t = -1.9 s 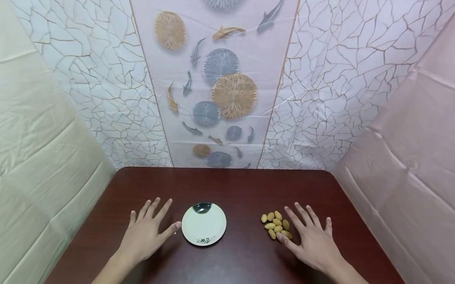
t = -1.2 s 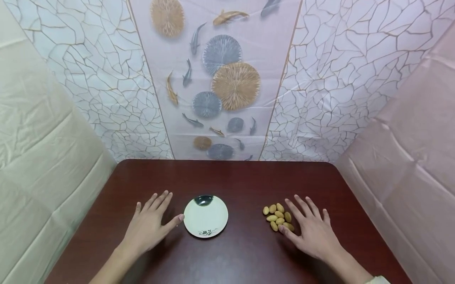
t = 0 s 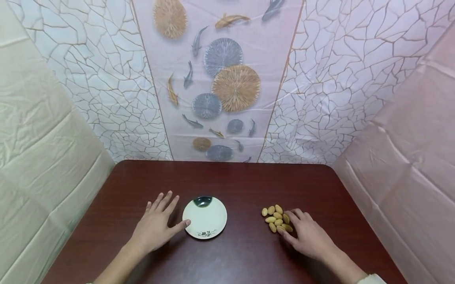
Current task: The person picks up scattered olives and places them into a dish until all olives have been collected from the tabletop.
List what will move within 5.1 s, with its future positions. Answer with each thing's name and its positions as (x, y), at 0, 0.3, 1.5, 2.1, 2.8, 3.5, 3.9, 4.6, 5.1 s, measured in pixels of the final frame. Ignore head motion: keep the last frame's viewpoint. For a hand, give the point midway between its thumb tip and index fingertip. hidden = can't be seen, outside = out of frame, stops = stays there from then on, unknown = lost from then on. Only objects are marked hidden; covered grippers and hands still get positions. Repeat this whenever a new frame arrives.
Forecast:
yellow-green olive: (288, 228) (288, 228) (288, 228) (288, 228) (288, 228) (281, 221) (272, 218) (258, 217) (250, 215)
left hand: (189, 207) (190, 210) (197, 219) unknown
right hand: (285, 221) (286, 227) (288, 230) (287, 231) (290, 229) (285, 221) (276, 218) (263, 217) (254, 216)

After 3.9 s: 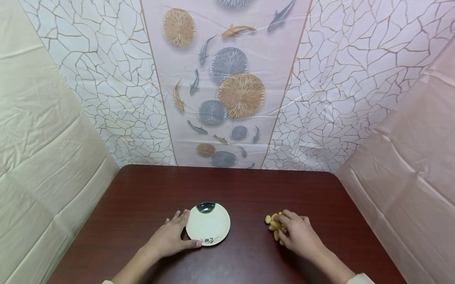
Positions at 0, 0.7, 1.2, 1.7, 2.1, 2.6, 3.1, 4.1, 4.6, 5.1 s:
yellow-green olive: (276, 225) (262, 224) (254, 222) (244, 221) (237, 223) (229, 223) (223, 225) (219, 228) stops
right hand: (280, 224) (266, 224) (258, 222) (248, 222) (241, 223) (233, 223) (227, 225) stops

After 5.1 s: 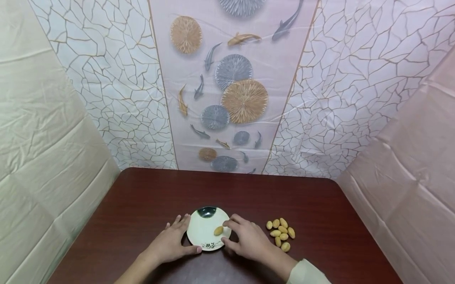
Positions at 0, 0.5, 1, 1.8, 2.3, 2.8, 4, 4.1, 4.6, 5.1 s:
yellow-green olive: (269, 225) (269, 225) (269, 225) (269, 225) (269, 225) (269, 224) (255, 224) (253, 225) (239, 226) (229, 231)
right hand: (227, 231) (236, 232) (249, 233) (264, 231) (269, 227) (271, 227) (258, 226) (256, 226) (242, 227) (231, 231)

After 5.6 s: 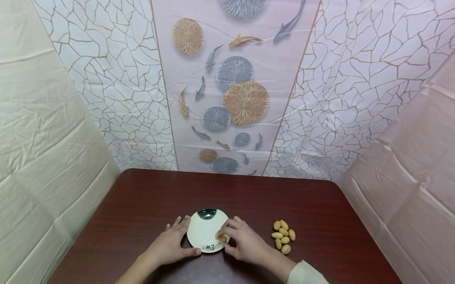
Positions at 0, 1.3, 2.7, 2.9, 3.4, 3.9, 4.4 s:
right hand: (225, 240) (222, 242) (249, 233) (253, 233) (264, 235) (276, 241) (278, 243)

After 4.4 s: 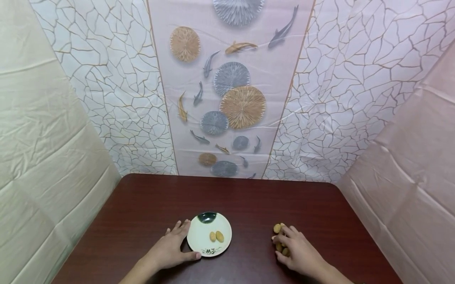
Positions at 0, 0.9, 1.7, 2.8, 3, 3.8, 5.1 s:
yellow-green olive: (279, 246) (275, 244) (260, 240) (241, 236) (237, 236) (228, 235) (224, 235)
right hand: (278, 246) (275, 245) (260, 240) (242, 237) (238, 237) (230, 235) (235, 236)

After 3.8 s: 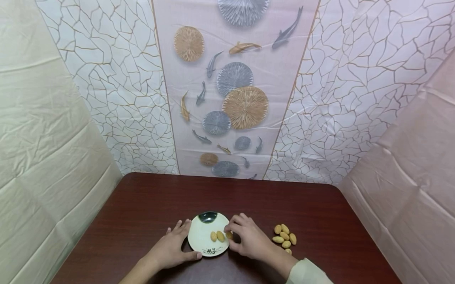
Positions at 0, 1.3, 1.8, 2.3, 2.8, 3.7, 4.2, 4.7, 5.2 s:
right hand: (231, 235) (236, 236) (246, 238) (257, 239) (268, 242) (281, 249) (282, 248) (285, 252) (286, 254)

